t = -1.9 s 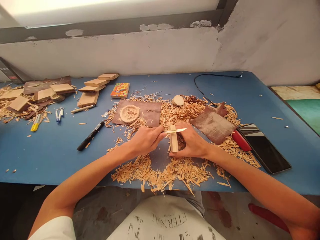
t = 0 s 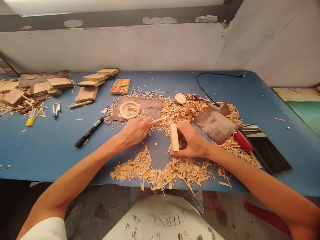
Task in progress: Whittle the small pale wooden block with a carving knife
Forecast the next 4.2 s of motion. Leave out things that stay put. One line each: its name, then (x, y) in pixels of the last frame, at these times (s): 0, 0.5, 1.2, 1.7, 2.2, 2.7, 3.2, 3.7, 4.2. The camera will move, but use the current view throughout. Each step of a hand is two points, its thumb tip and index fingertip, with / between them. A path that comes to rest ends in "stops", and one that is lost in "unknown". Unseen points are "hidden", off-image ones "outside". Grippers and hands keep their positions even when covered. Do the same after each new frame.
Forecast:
yellow-handled carving knife: (156, 121) (163, 132) (163, 129) (163, 127) (166, 134) (164, 132) (159, 126) (159, 124) (162, 132)
left hand: (155, 124)/(149, 129) (160, 134)/(153, 139) (160, 131)/(152, 134) (157, 128)/(150, 129) (160, 135)/(154, 140) (159, 134)/(151, 137) (157, 129)/(149, 131) (152, 128)/(148, 129) (156, 134)/(151, 136)

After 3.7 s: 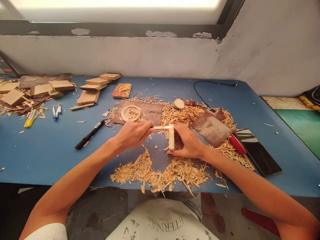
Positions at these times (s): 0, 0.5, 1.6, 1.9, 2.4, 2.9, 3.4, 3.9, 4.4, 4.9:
yellow-handled carving knife: (159, 127) (163, 135) (163, 131) (163, 131) (160, 127) (158, 127) (163, 135) (161, 132) (160, 132) (161, 136)
left hand: (154, 130)/(149, 132) (157, 136)/(151, 139) (159, 133)/(151, 135) (158, 133)/(151, 134) (156, 130)/(149, 131) (152, 128)/(147, 134) (159, 137)/(153, 139) (157, 134)/(151, 136) (154, 133)/(150, 137) (156, 137)/(151, 139)
right hand: (168, 153)/(169, 129) (170, 152)/(169, 129) (168, 153)/(170, 127) (168, 152)/(170, 128) (167, 150)/(168, 128) (168, 154)/(169, 130) (168, 155)/(169, 129) (167, 154)/(168, 129) (171, 150)/(171, 125) (175, 149)/(172, 128)

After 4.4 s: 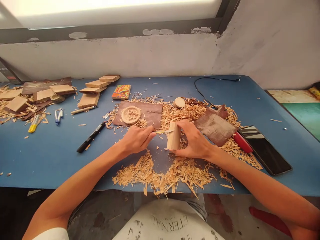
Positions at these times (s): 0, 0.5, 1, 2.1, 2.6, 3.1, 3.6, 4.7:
small pale wooden block: (174, 136) (175, 139) (175, 143) (177, 136) (175, 145) (176, 142) (176, 143) (175, 153)
yellow-handled carving knife: (161, 132) (163, 136) (162, 139) (161, 130) (133, 110) (162, 139) (160, 139) (145, 115)
left hand: (155, 134)/(151, 137) (157, 137)/(152, 140) (157, 140)/(156, 139) (158, 131)/(151, 134) (141, 114)/(137, 119) (156, 140)/(152, 142) (156, 140)/(149, 142) (142, 120)/(136, 124)
right hand: (172, 150)/(172, 125) (177, 149)/(173, 127) (176, 155)/(173, 132) (175, 149)/(176, 124) (176, 154)/(175, 130) (176, 154)/(175, 129) (177, 155)/(174, 133) (175, 162)/(171, 138)

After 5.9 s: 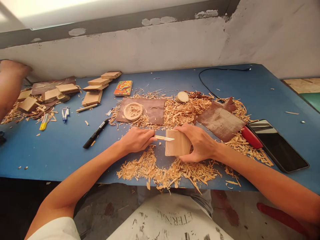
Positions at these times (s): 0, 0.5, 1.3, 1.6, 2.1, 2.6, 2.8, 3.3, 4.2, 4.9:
yellow-handled carving knife: (161, 137) (160, 134) (159, 142) (159, 141) (158, 138) (159, 133) (159, 131) (158, 130) (159, 137) (153, 127)
left hand: (157, 139)/(150, 140) (154, 133)/(146, 133) (154, 143)/(148, 144) (155, 143)/(149, 143) (154, 139)/(147, 139) (154, 135)/(147, 135) (154, 132)/(146, 133) (154, 132)/(147, 133) (156, 138)/(149, 138) (146, 125)/(139, 126)
right hand: (179, 155)/(175, 131) (178, 155)/(175, 131) (179, 158)/(173, 132) (179, 158)/(174, 134) (178, 157)/(173, 132) (178, 153)/(175, 127) (178, 151)/(175, 125) (177, 150)/(175, 125) (176, 155)/(172, 132) (176, 153)/(173, 128)

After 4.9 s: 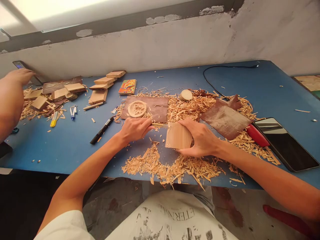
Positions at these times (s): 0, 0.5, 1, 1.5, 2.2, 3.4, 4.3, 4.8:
small pale wooden block: (178, 136) (181, 137) (180, 137) (179, 139) (181, 137) (181, 139) (180, 141) (180, 144)
yellow-handled carving knife: (157, 124) (151, 119) (163, 133) (162, 133) (170, 133) (163, 130) (163, 137) (164, 137)
left hand: (150, 122)/(143, 123) (149, 122)/(144, 123) (159, 135)/(154, 135) (158, 133)/(151, 134) (164, 135)/(158, 137) (158, 131)/(152, 132) (158, 137)/(153, 138) (160, 138)/(153, 138)
right hand: (179, 150)/(177, 125) (181, 149)/(179, 126) (181, 149)/(179, 126) (180, 151)/(176, 128) (181, 149)/(179, 125) (182, 152)/(180, 126) (181, 153)/(177, 129) (182, 156)/(176, 132)

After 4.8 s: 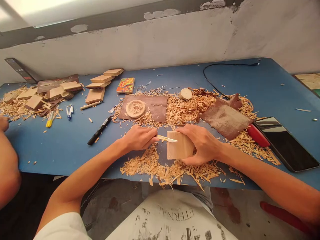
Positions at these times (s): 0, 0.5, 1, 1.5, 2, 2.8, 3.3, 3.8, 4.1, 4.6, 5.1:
small pale wooden block: (180, 145) (176, 159) (180, 139) (180, 141) (181, 145) (181, 139) (181, 137) (178, 141) (176, 144) (179, 138) (182, 139)
yellow-handled carving knife: (163, 138) (134, 102) (165, 138) (167, 140) (165, 139) (162, 130) (162, 130) (169, 142) (169, 146) (162, 129) (160, 132)
left hand: (159, 139)/(152, 139) (136, 109)/(134, 114) (160, 139)/(154, 140) (163, 141)/(155, 141) (161, 140)/(153, 139) (158, 131)/(149, 131) (158, 131)/(151, 131) (164, 144)/(159, 142) (166, 147)/(158, 144) (157, 130)/(150, 131) (157, 133)/(149, 135)
right hand: (182, 157)/(176, 132) (181, 167)/(173, 142) (181, 151)/(178, 127) (179, 150)/(174, 127) (180, 157)/(176, 132) (179, 150)/(178, 126) (177, 149)/(179, 125) (176, 151)/(175, 129) (175, 154)/(172, 132) (177, 149)/(176, 126) (179, 149)/(180, 126)

